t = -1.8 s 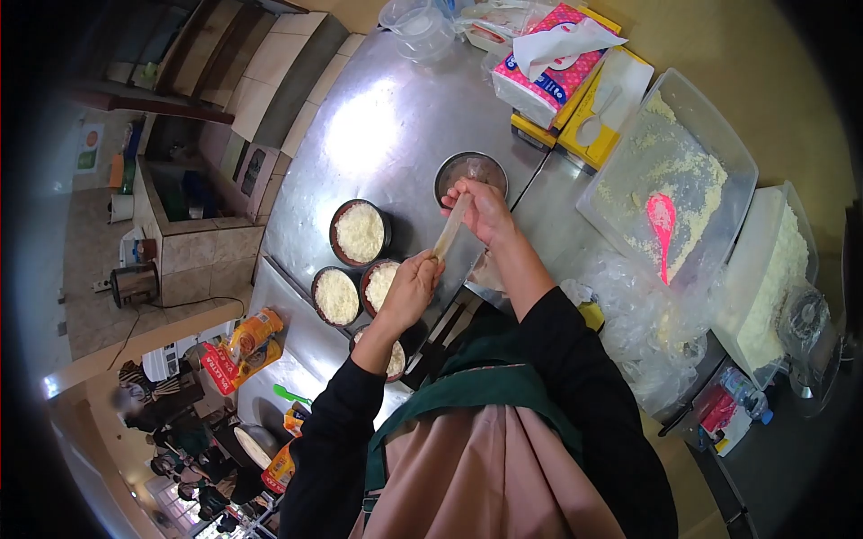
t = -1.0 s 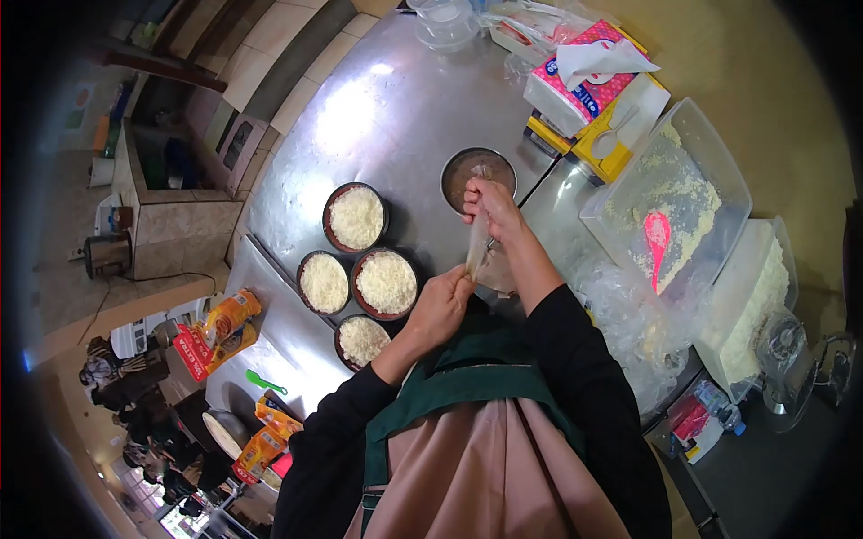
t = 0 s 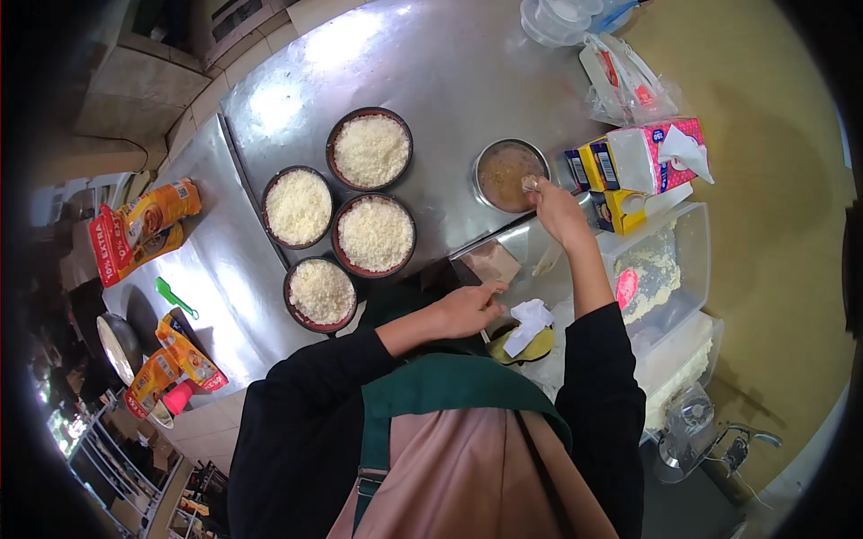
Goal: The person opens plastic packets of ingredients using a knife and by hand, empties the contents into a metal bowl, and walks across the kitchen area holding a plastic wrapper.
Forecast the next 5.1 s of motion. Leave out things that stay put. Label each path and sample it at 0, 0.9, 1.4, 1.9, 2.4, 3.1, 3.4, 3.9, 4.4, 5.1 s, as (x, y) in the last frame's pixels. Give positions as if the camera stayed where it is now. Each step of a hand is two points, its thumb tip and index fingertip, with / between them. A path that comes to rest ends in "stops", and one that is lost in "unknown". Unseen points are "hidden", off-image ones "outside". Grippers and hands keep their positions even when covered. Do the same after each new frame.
sauce-stained clear plastic packet: (549, 248) (579, 217) (636, 440) (638, 451) (631, 435) (595, 461) (576, 459) (593, 471) (604, 459) (599, 457)
left hand: (502, 308)/(505, 285) (481, 322)/(484, 306) (511, 351)/(509, 335) (519, 358)/(524, 340) (539, 352)/(558, 330) (512, 378)/(537, 361) (545, 392)/(576, 380) (570, 341)/(587, 338) (571, 319)/(586, 317) (567, 338)/(577, 339)
right hand: (537, 191)/(539, 191) (586, 222)/(583, 206) (596, 502)/(615, 503) (621, 513)/(626, 513) (607, 486)/(620, 483) (586, 465)/(609, 457) (566, 461)/(585, 451) (595, 468)/(606, 460) (613, 455)/(621, 447) (605, 452)/(612, 445)

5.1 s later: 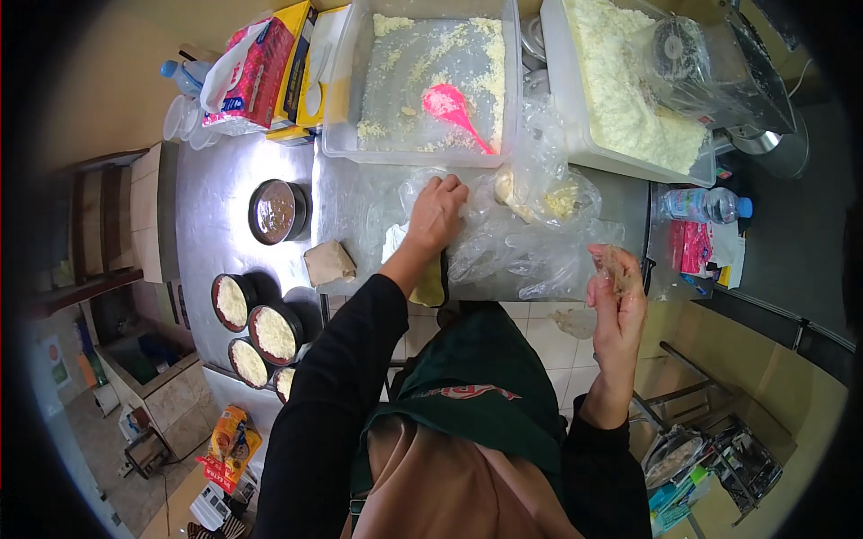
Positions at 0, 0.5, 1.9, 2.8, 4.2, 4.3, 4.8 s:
sauce-stained clear plastic packet: (601, 290) (546, 366) (332, 479) outside outside outside outside
crumpled clear plastic wrapper: (452, 198) (387, 211) (341, 449) (437, 537) (400, 530) outside outside
left hand: (454, 214)/(459, 202) (387, 230)/(372, 208) (343, 478)/(332, 466) outside (508, 457)/(512, 457) (545, 431)/(547, 429) (571, 423)/(573, 418)
right hand: (601, 274)/(602, 251) (624, 318)/(611, 279) (348, 482)/(326, 486) outside outside outside outside

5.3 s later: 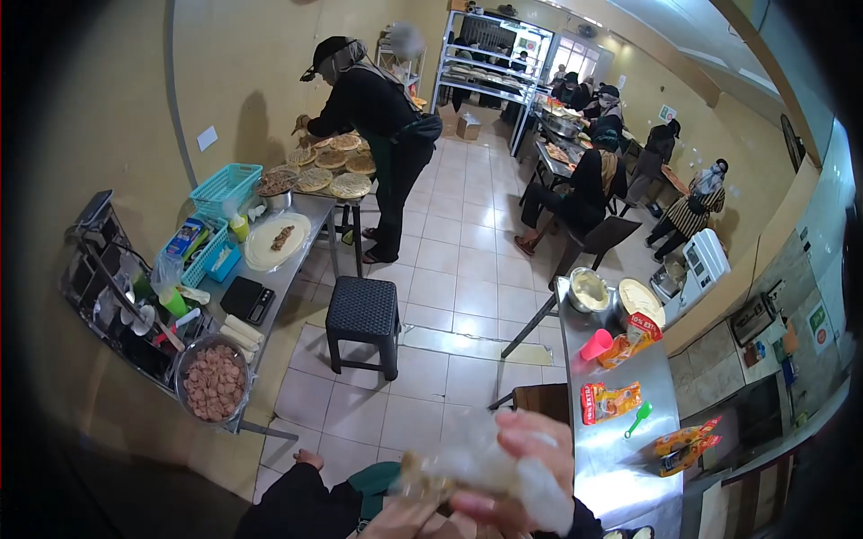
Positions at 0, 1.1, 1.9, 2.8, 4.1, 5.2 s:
sauce-stained clear plastic packet: (429, 478) (493, 394) (596, 300) (603, 422) (526, 207) (557, 159)
crumpled clear plastic wrapper: (506, 474) (492, 419) (578, 321) (581, 425) (523, 219) (549, 164)
left hand: (319, 457)/(305, 452) (310, 480)/(297, 478) (341, 379)/(333, 373) (389, 316)/(387, 317) (396, 295)/(390, 299) (468, 203)/(465, 205)
right hand: (454, 491)/(464, 479) (503, 408)/(503, 382) (591, 314)/(602, 303) (595, 435)/(603, 430) (529, 210)/(528, 208) (556, 161)/(558, 161)

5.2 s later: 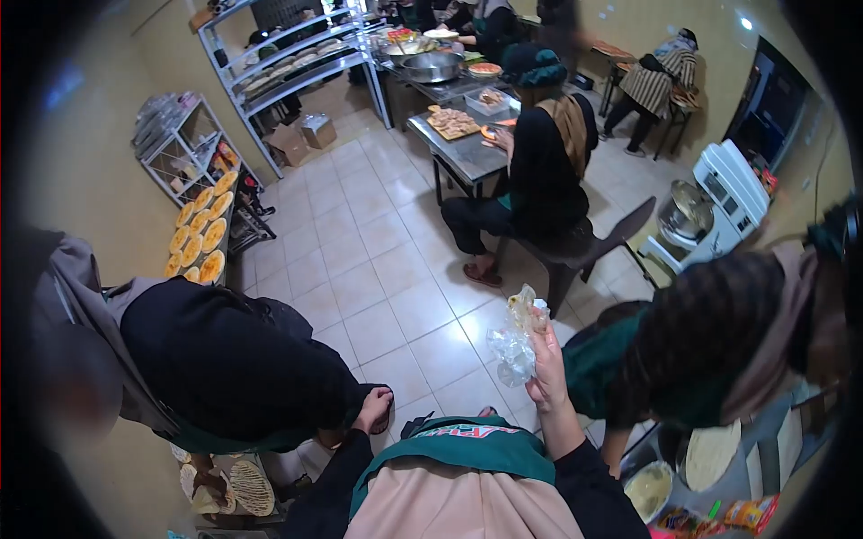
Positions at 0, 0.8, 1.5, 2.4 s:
sauce-stained clear plastic packet: (523, 309) (573, 238) (597, 259) (659, 313)
crumpled clear plastic wrapper: (512, 352) (556, 267) (575, 282) (635, 325)
left hand: (390, 394)/(388, 391) (414, 319)/(414, 319) (418, 308)/(422, 311) (428, 315)/(426, 319)
right hand: (528, 329)/(527, 309) (573, 252)/(578, 239) (599, 267)/(602, 259) (658, 321)/(663, 314)

